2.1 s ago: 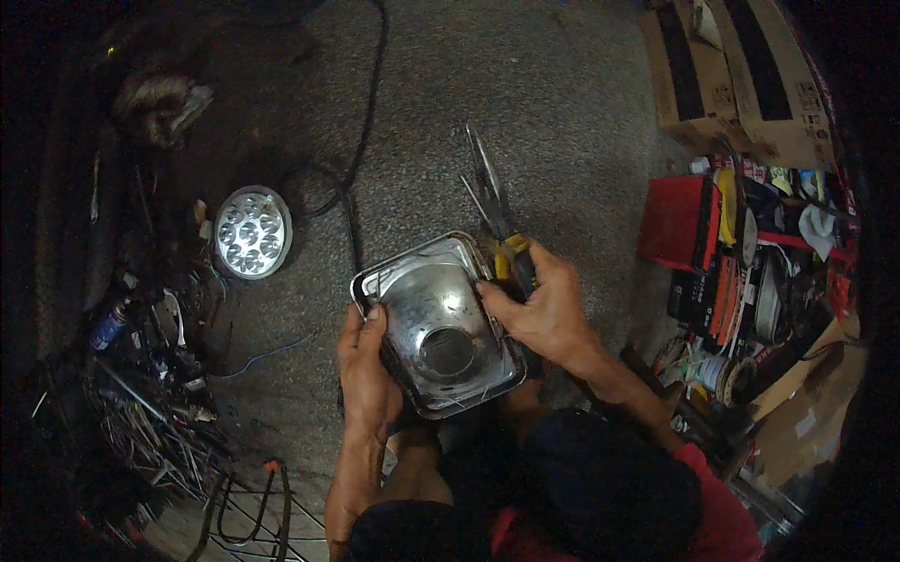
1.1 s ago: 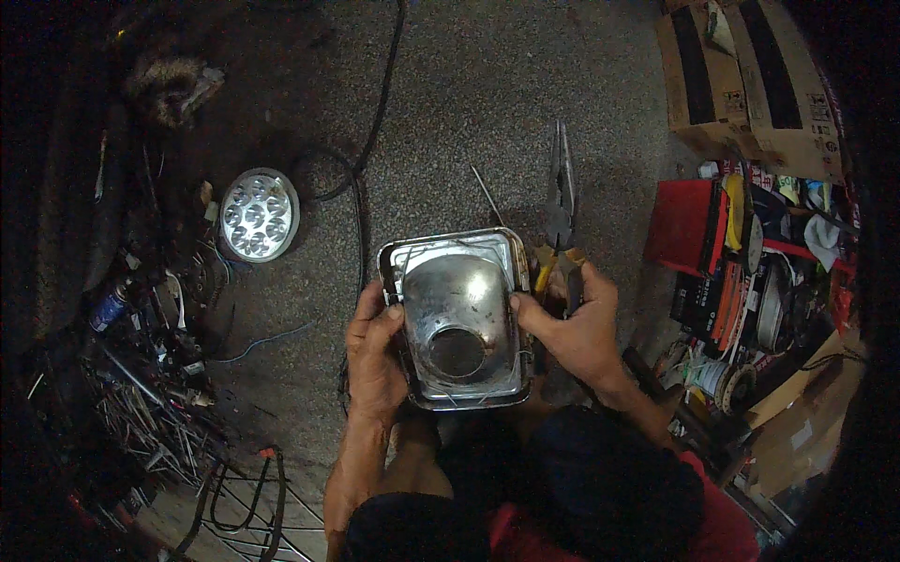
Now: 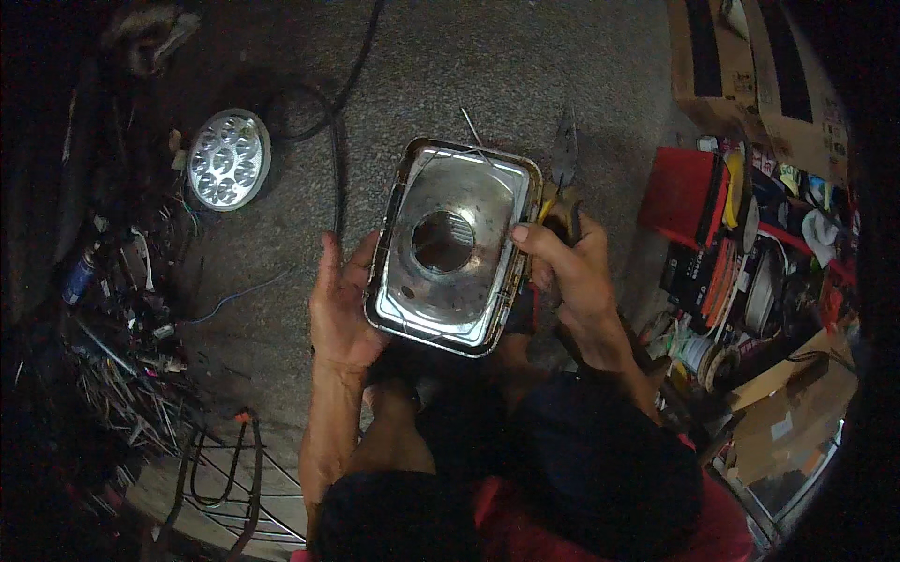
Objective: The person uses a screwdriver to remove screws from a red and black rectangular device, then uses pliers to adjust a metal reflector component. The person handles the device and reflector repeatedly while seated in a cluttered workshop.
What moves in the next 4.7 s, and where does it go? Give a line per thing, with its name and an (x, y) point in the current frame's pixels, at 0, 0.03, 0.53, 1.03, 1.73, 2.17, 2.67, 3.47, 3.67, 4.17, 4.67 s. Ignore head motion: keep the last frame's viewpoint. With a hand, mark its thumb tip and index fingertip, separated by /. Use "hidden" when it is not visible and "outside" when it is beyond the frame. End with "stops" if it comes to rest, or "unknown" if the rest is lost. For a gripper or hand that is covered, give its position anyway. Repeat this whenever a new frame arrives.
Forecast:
rectangular metal headlight reflector: (453, 246) (455, 244) (474, 225) (469, 219) (463, 220) (462, 221) (448, 239) (392, 175) (387, 170) (391, 170) (386, 181)
yellow-handled long-nose pliers: (562, 176) (565, 172) (589, 168) (589, 174) (580, 172) (575, 181) (526, 161) (456, 326) (448, 327) (442, 323) (446, 318)
left hand: (322, 240)/(389, 230) (332, 245)/(389, 231) (410, 287)/(395, 228) (479, 323)/(372, 214) (469, 307)/(355, 213) (461, 296)/(366, 210) (408, 313)/(394, 257) (388, 270)/(356, 217) (385, 275)/(348, 217) (392, 282)/(351, 218) (384, 283)/(355, 222)
right hand: (521, 232)/(527, 228) (523, 228)/(528, 227) (545, 216)/(549, 219) (528, 228)/(535, 216) (521, 238)/(528, 218) (517, 237)/(526, 217) (502, 212)/(510, 208) (490, 375)/(491, 372) (475, 377)/(487, 375) (463, 365)/(476, 378) (475, 357)/(470, 355)

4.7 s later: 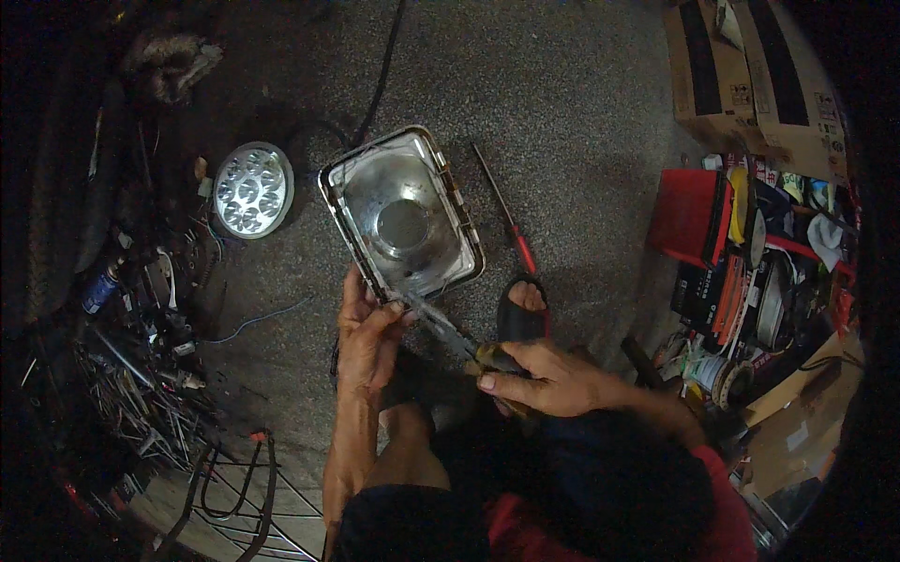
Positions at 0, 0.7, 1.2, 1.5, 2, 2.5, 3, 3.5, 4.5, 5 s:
rectangular metal headlight reflector: (402, 215) (451, 266) (464, 281) (460, 305) (451, 324) (439, 337) (448, 329) (452, 334) (440, 332) (435, 329)
yellow-handled long-nose pliers: (458, 343) (553, 174) (544, 172) (533, 191) (516, 213) (494, 236) (513, 215) (520, 214) (512, 207) (500, 214)
left hand: (400, 311)/(373, 253) (414, 349)/(402, 286) (410, 366)/(406, 292) (404, 299)/(400, 292) (395, 281)/(403, 281) (416, 288)/(411, 288) (400, 290)/(397, 273) (390, 324)/(379, 259) (382, 352)/(355, 264) (368, 339)/(355, 264)
right hand: (486, 379)/(481, 378) (522, 242)/(532, 228) (514, 231)/(524, 216) (506, 257)/(524, 244) (495, 281)/(509, 254) (481, 310)/(493, 276) (494, 287)/(504, 263) (504, 286)/(511, 271) (499, 296)/(513, 252) (494, 302)/(502, 259)

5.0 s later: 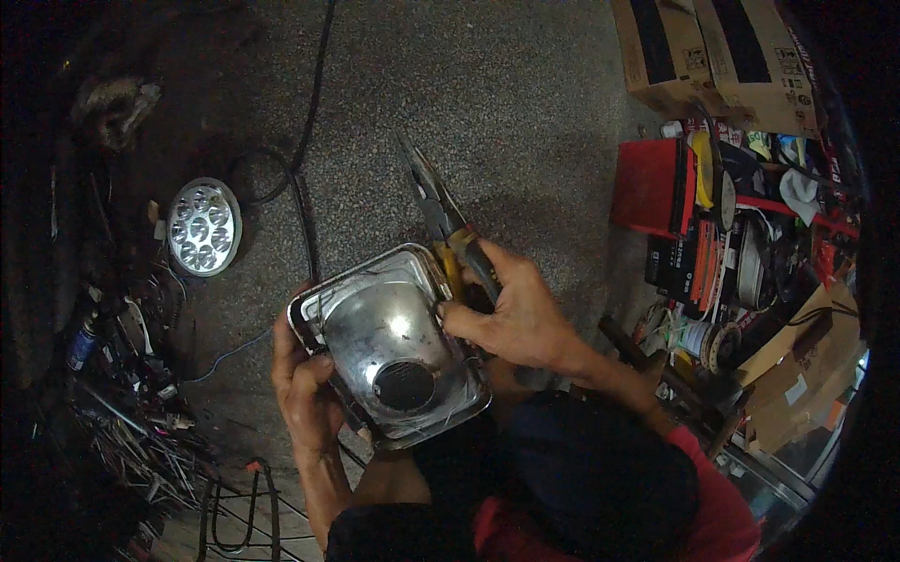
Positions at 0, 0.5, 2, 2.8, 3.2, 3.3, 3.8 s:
rectangular metal headlight reflector: (392, 346) (386, 353) (397, 334) (420, 275) (414, 277) (411, 280) (405, 262)
yellow-handled long-nose pliers: (443, 219) (434, 247) (455, 218) (504, 208) (493, 199) (489, 199) (500, 194)
left hand: (327, 365)/(307, 291) (338, 323)/(334, 306) (304, 315)/(350, 292) (357, 328)/(349, 292) (336, 318)/(342, 304) (335, 317)/(344, 307) (405, 351)/(375, 304)
right hand: (448, 311)/(452, 264) (440, 334)/(449, 290) (452, 308)/(458, 274) (488, 265)/(491, 265) (474, 277)/(483, 272) (471, 280)/(480, 273) (466, 267)/(474, 263)

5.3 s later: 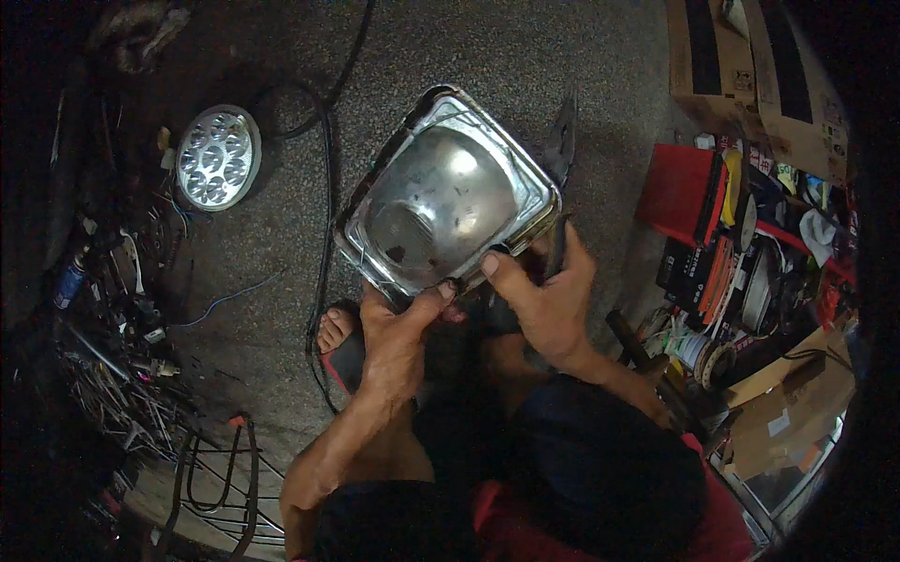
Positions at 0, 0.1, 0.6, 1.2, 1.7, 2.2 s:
rectangular metal headlight reflector: (446, 197) (440, 199) (440, 200) (395, 204) (406, 221) (419, 224)
yellow-handled long-nose pliers: (558, 164) (552, 165) (547, 235) (484, 292) (454, 312) (443, 310)
left hand: (443, 288)/(422, 260) (442, 287)/(412, 255) (412, 296)/(395, 248) (386, 275)/(367, 238) (389, 282)/(372, 247) (387, 279)/(371, 248)
right hand: (488, 255)/(510, 220) (485, 255)/(505, 217) (495, 244)/(502, 233) (514, 330)/(508, 333) (483, 345)/(493, 350) (475, 346)/(471, 363)

